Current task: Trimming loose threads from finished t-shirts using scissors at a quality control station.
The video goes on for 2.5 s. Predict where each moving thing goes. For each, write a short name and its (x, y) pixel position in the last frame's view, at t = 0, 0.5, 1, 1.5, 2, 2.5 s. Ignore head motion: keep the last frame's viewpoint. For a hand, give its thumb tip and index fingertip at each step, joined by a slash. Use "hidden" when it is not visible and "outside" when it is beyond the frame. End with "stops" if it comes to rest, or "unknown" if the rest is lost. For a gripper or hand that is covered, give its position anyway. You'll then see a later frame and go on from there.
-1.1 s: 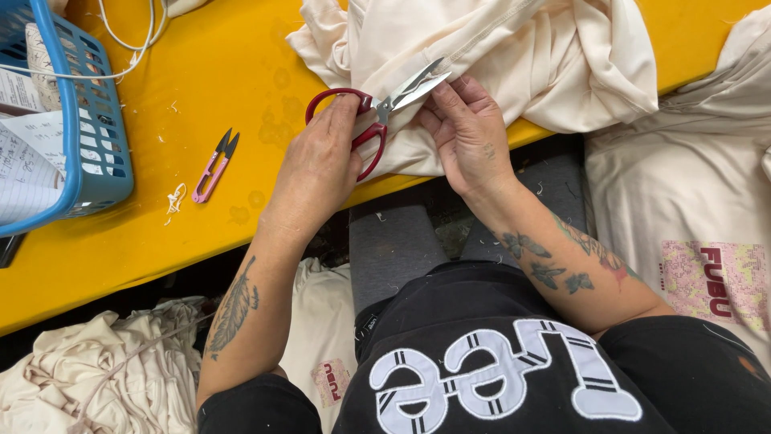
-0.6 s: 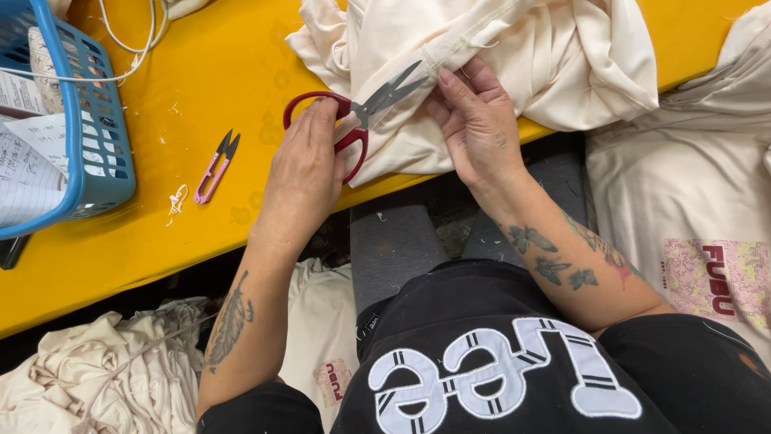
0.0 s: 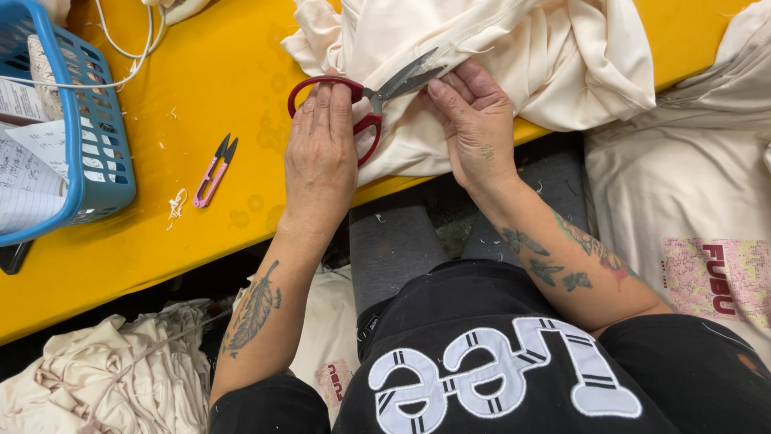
red-handled scissors: (367, 101) (386, 70) (386, 94) (381, 100) (82, 172) (176, 217)
cream t-shirt: (476, 60) (473, 56) (476, 51) (479, 56) (401, 60) (458, 89)
left hand: (342, 116)/(341, 85) (383, 105)/(372, 72) (427, 128)/(418, 106) (387, 119)/(368, 98) (143, 164)/(87, 156) (220, 230)/(199, 210)
right hand: (432, 87)/(441, 52) (430, 89)/(443, 61) (426, 87)/(441, 60) (419, 91)/(420, 74) outside outside

